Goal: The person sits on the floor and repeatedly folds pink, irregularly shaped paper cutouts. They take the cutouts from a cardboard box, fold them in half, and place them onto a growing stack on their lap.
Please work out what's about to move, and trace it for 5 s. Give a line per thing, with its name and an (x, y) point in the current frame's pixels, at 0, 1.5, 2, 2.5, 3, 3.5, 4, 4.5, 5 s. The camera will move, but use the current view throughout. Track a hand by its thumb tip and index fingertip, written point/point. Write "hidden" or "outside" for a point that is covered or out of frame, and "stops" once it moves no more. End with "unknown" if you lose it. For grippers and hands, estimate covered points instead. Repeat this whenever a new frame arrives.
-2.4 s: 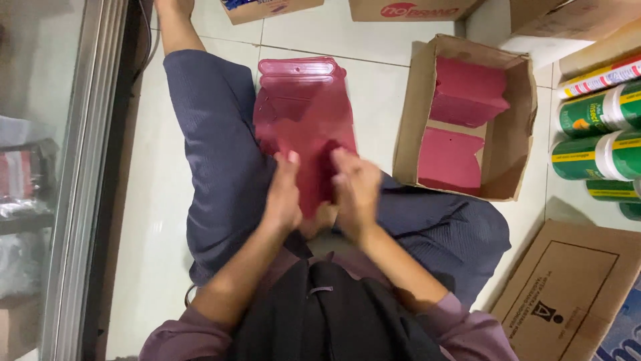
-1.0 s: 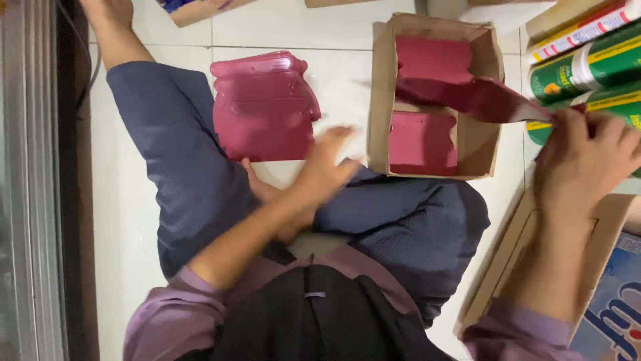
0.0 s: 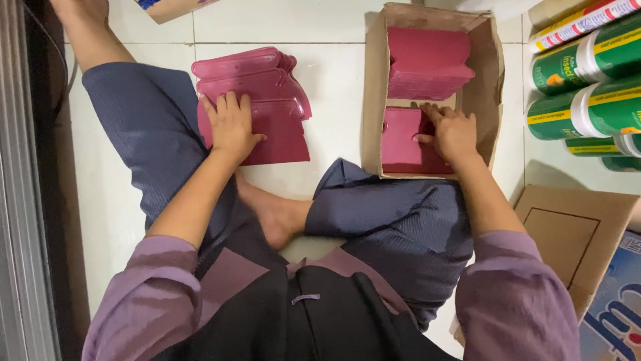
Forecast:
pink plastic cutout sheet: (415, 140) (401, 150) stops
pink plastic cutout sheet: (260, 130) (294, 164) (231, 185) (238, 179) (286, 166) (275, 158) (276, 141) (263, 131) (241, 146)
dark maroon wiping cloth: (429, 120) (236, 139) (339, 104) (292, 97) (261, 130) (239, 169) (268, 165) (264, 201) (339, 187)
left hand: (259, 139)/(244, 95) (244, 164)/(251, 151) (195, 187)/(225, 164) (201, 173)/(224, 159) (242, 171)/(231, 161) (217, 170)/(245, 156) (231, 156)/(225, 165) (221, 147)/(239, 153) (228, 179)/(237, 186)
right hand: (420, 138)/(423, 107) (234, 165)/(209, 144) (344, 99)/(344, 75) (290, 130)/(288, 93) (257, 162)/(245, 131) (243, 195)/(228, 172) (268, 193)/(261, 163) (263, 227)/(252, 209) (344, 161)/(334, 165)

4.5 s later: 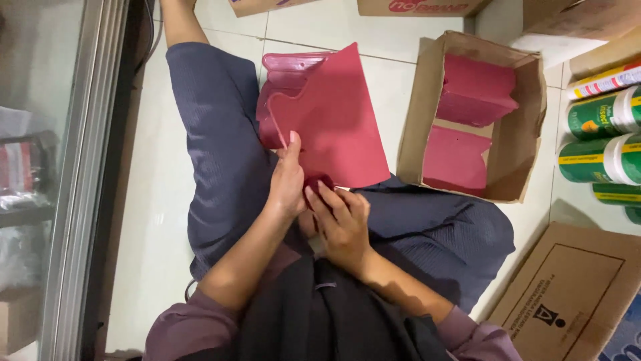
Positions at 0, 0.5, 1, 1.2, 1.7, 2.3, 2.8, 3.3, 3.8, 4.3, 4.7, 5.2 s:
pink plastic cutout sheet: (333, 122) (315, 131) (364, 163) (336, 153) (344, 150) (344, 162) (332, 151) (325, 138) (305, 127) (309, 122) (503, 130) (462, 154)
dark maroon wiping cloth: (320, 187) (380, 192) (358, 184) (348, 180) (317, 168) (309, 149) (330, 145) (335, 159) (338, 167) hidden hidden hidden
left hand: (294, 130)/(300, 141) (294, 160)/(299, 168) (305, 171)/(318, 145) (288, 153)/(311, 144) (303, 149)/(291, 142) (296, 149)/(283, 142) (296, 130)/(284, 135) (286, 136)/(313, 130) (255, 127)/(291, 122) (319, 160)/(300, 149) (354, 163)/(338, 122) (308, 130)/(297, 92)
right hand: (315, 211)/(309, 192) (390, 167)/(377, 171) (412, 172)/(405, 158) (386, 179)/(391, 169) (313, 187)/(305, 176) (309, 167)/(304, 162) (331, 162)/(323, 143) (335, 182)/(332, 159) (329, 184)/(330, 169) (347, 177)/(346, 164) (575, 147)/(578, 144) (494, 140)/(494, 140)

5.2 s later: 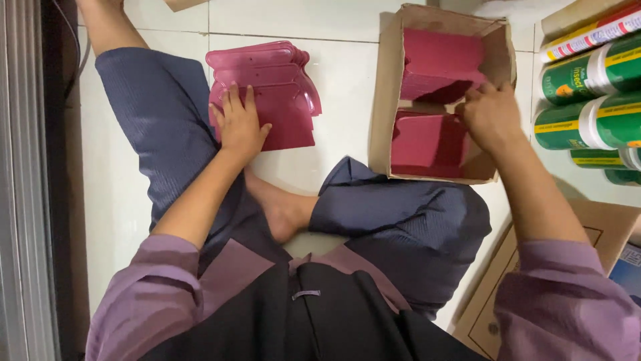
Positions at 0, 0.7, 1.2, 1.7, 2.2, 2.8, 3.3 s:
pink plastic cutout sheet: (431, 135) (423, 145) (413, 153) stops
pink plastic cutout sheet: (268, 116) (268, 116) (267, 99) (279, 134) (274, 168) (285, 134) (277, 129)
dark maroon wiping cloth: hidden (432, 119) (441, 144) (261, 157) (336, 86) (242, 167) (246, 178)
left hand: (268, 127)/(249, 87) (264, 131)/(246, 85) (259, 114)/(252, 111) (221, 134)/(248, 148) (231, 179)/(260, 169) (223, 152)/(268, 151) (226, 145)/(255, 135)
right hand: (464, 115)/(464, 115) (422, 136)/(434, 101) (455, 115)/(449, 121) (255, 165)/(259, 146) (345, 100)/(332, 74) (243, 193)/(231, 174) (250, 198)/(233, 184)

